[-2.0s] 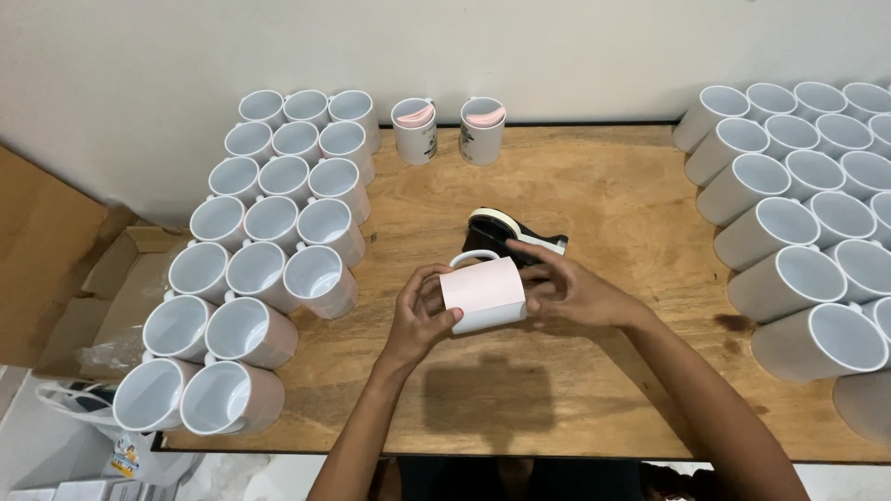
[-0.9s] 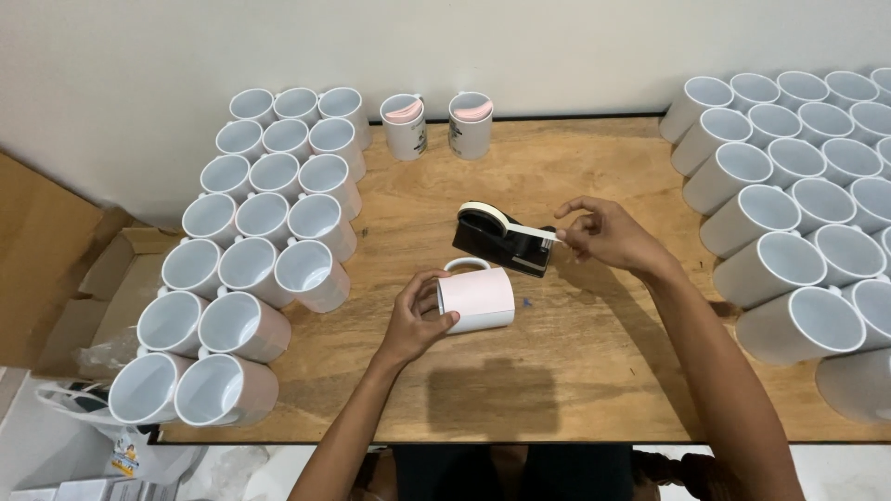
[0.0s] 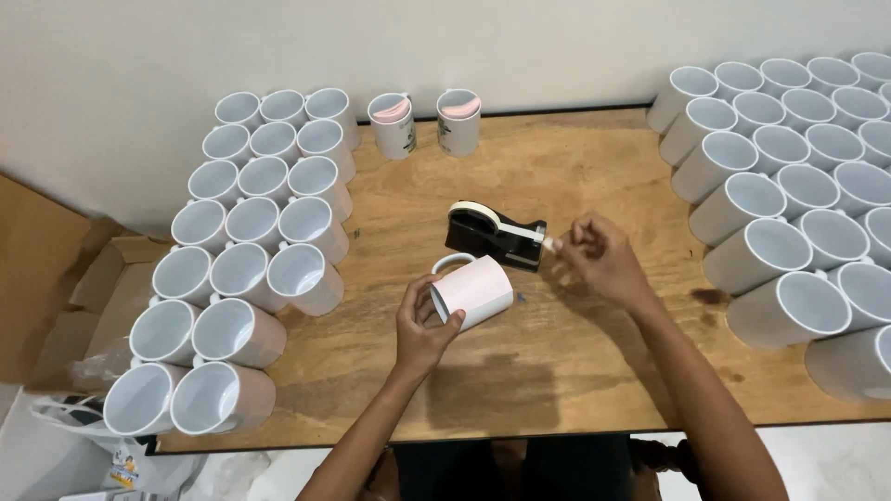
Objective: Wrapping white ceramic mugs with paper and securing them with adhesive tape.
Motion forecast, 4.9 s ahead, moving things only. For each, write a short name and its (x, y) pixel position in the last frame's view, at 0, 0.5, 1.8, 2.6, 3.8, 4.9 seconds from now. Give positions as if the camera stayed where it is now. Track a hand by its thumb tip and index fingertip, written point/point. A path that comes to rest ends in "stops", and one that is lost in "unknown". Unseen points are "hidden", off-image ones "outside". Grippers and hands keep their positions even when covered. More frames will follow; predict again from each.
white ceramic mug: (472, 292) (471, 291) (476, 299) (486, 295) (482, 290) (490, 288)
pink paper sheet: (473, 284) (472, 284) (476, 291) (483, 285) (482, 286) (490, 298)
small piece of tape: (553, 245) (486, 306) hidden hidden hidden hidden
left hand: (462, 311)/(439, 276) (466, 314)/(441, 277) (460, 313)/(443, 279) (473, 316)/(449, 282) (475, 324)/(445, 284) (464, 267)/(469, 253)
right hand: (556, 247)/(574, 244) (480, 303)/(509, 312) (475, 315)/(517, 264) (500, 304)/(535, 263) (507, 303)/(523, 256) (508, 273)/(499, 267)

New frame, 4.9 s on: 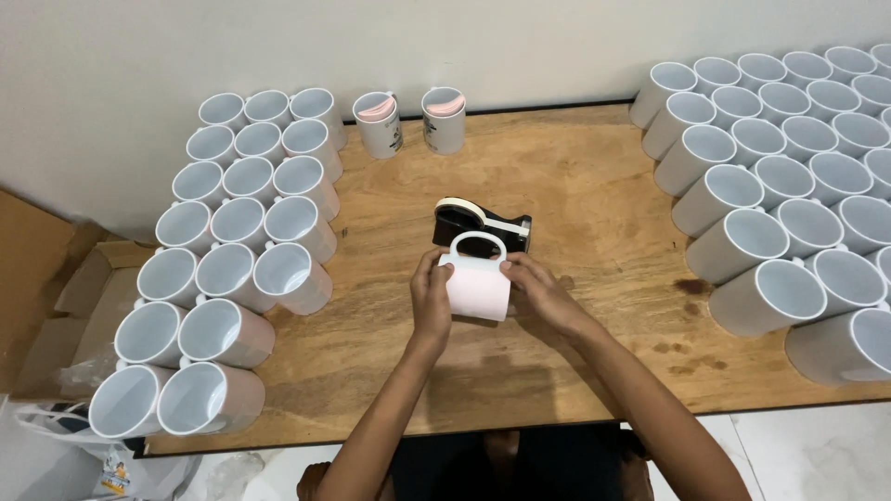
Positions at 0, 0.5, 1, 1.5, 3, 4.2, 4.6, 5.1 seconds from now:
white ceramic mug: (476, 284) (463, 301) (461, 305) (464, 305) (474, 312) stops
pink paper sheet: (476, 294) (455, 310) (454, 313) (456, 313) (464, 316) stops
small piece of tape: hidden hidden (524, 222) (544, 231) (477, 292) hidden hidden hidden
left hand: (449, 263)/(455, 250) (452, 273)/(466, 258) (453, 279)/(468, 264) (459, 279)/(474, 266) (481, 276)/(496, 276) stops
right hand: (492, 268)/(484, 263) (511, 223)/(515, 227) (537, 224)/(534, 219) (555, 236)/(557, 214) (484, 300)/(508, 278) (468, 297)/(486, 278) (480, 288)/(488, 275) (484, 299)/(490, 277)

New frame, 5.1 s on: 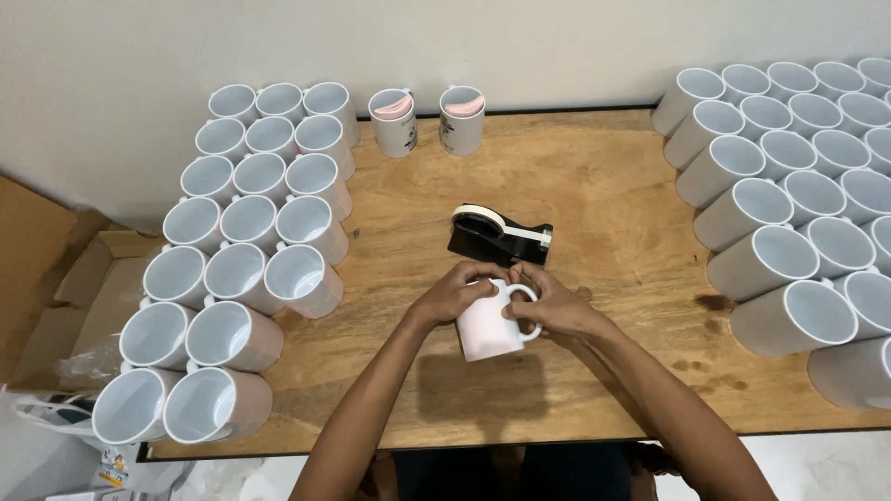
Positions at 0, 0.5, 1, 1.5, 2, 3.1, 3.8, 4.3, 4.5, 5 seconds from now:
white ceramic mug: (490, 323) (489, 325) (490, 287) (478, 278) (463, 270) (472, 314) (482, 308) (489, 284) (495, 286) (498, 286)
pink paper sheet: (482, 330) (480, 332) (483, 303) hidden hidden hidden hidden hidden hidden hidden
pink paper sheet: hidden hidden hidden hidden (460, 110) (498, 303) (502, 293) (491, 259) (496, 262) (499, 263)
left hand: (498, 291)/(512, 287) (498, 292)/(511, 289) (466, 263)/(478, 240) (452, 239)/(474, 223) (439, 241)/(454, 223) (473, 263)/(492, 262) (485, 268)/(489, 261) (467, 245)/(472, 252) (477, 251)/(475, 262) (481, 266)/(474, 258)
right hand: (502, 311)/(509, 288) (504, 320)/(509, 290) (510, 283)/(497, 266) (492, 317)/(482, 241) (476, 104)/(467, 94) (489, 284)/(486, 265) (487, 287)/(482, 269) (516, 257)/(509, 256) (520, 257)/(509, 258) (526, 265)/(515, 256)

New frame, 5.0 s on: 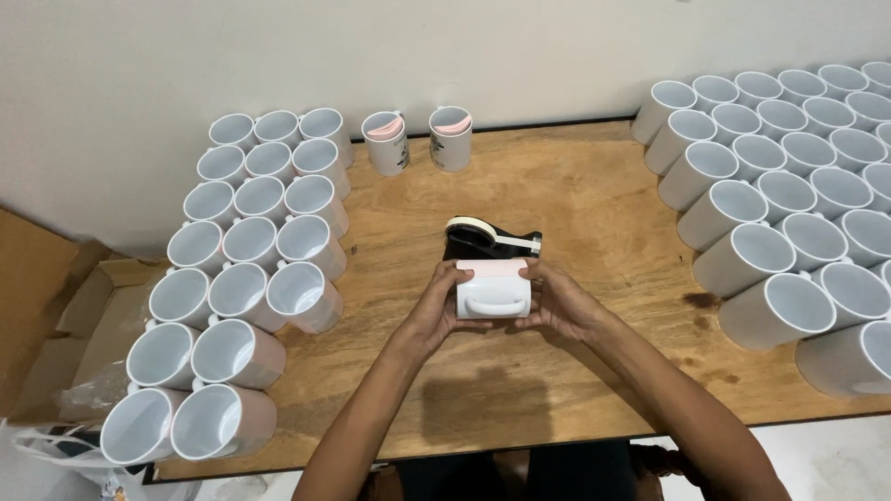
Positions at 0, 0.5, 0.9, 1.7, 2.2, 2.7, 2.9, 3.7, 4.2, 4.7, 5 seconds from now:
white ceramic mug: (493, 291) (497, 283) (503, 278) (498, 279) (498, 280) (491, 278) (493, 281) (499, 295) (500, 294) (509, 301) (512, 303)
pink paper sheet: (493, 269) (496, 261) (503, 262) (499, 264) (498, 265) (490, 260) (492, 263) (502, 278) (503, 278) (510, 285) (516, 292)
small piece of tape: hidden hidden hidden hidden hidden hidden hidden hidden (545, 245) (543, 273) (527, 311)
left hand: (475, 271)/(469, 266) (475, 268)/(473, 249) (483, 279)/(475, 236) (475, 281)/(473, 239) (477, 285)/(472, 240) (471, 272)/(467, 244) (475, 274)/(467, 248) (487, 287)/(476, 263) (491, 285)/(477, 262) (500, 298)/(479, 272) (510, 315)/(483, 279)
right hand: (518, 268)/(508, 261) (525, 266)/(513, 246) (534, 274)/(528, 238) (526, 284)/(527, 237) (527, 285)/(525, 240) (551, 244)/(535, 229) (536, 241)/(533, 229) (547, 243)/(544, 238) (543, 245)/(546, 237) (548, 275)/(574, 276) (524, 306)/(549, 320)

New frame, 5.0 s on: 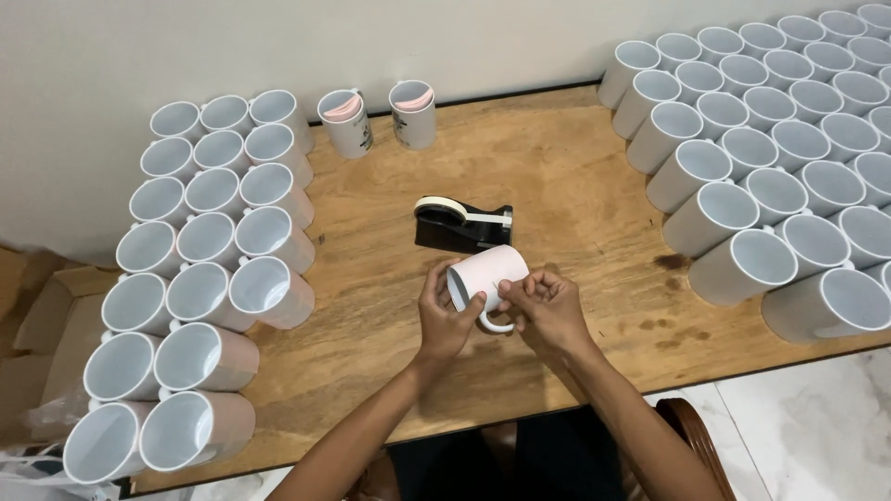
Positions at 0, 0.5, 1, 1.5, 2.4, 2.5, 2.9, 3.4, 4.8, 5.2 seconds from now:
white ceramic mug: (487, 281) (488, 283) (490, 282) (498, 289) (480, 268) (480, 270) (480, 268) (481, 269) (476, 276) (461, 283)
pink paper sheet: (490, 270) (490, 272) (492, 272) (498, 279) (479, 263) (478, 264) (478, 263) (480, 264) (478, 273) (463, 280)
left hand: (485, 293)/(457, 259) (487, 299)/(458, 262) (483, 295)/(457, 262) (482, 293)/(465, 262) (473, 291)/(439, 259) (475, 292)/(437, 261) (478, 297)/(439, 262) (481, 300)/(441, 264) (449, 259)/(447, 232) (441, 248)/(442, 238)
right hand: (498, 283)/(524, 295) (496, 288)/(530, 303) (506, 301)/(540, 299) (488, 302)/(518, 254) (501, 279)/(510, 247) (502, 279)/(516, 241) (487, 292)/(514, 238) (498, 291)/(521, 243) (508, 255)/(496, 260) (490, 266)/(489, 267)

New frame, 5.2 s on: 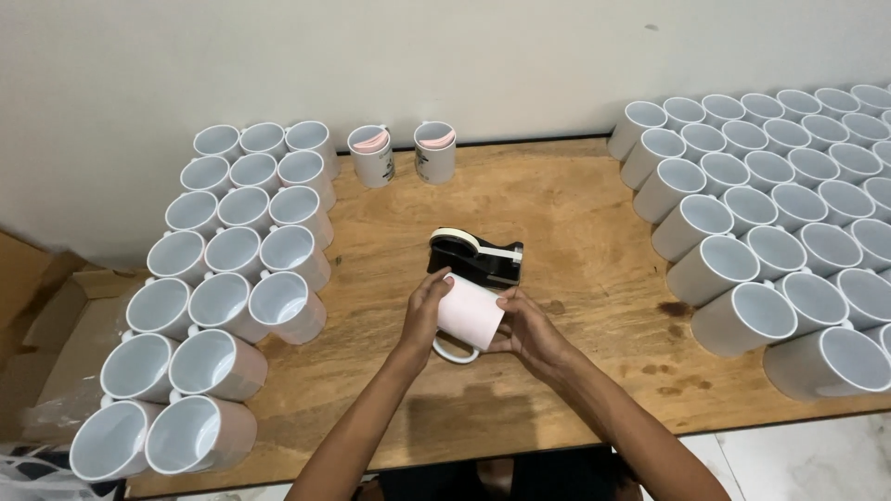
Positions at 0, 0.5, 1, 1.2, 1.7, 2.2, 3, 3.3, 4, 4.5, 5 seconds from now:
white ceramic mug: (468, 313) (459, 325) (465, 332) stops
pink paper sheet: (471, 310) (462, 322) (469, 332) stops
left hand: (452, 278)/(452, 268) (446, 288)/(453, 293) (472, 296)/(477, 297) (487, 283)/(489, 290) (489, 287)/(491, 293) (492, 287)/(493, 296) (491, 288)/(491, 298) (488, 292)/(488, 300) stops
right hand: (498, 298)/(496, 299) (508, 275)/(514, 268) (510, 247)/(509, 250) (524, 250)/(520, 250) (544, 262)/(540, 237) (492, 310)/(506, 295) (487, 315)/(509, 301) (483, 318)/(508, 298) (482, 321)/(512, 307) (481, 304)/(493, 298) (480, 303)/(491, 293)

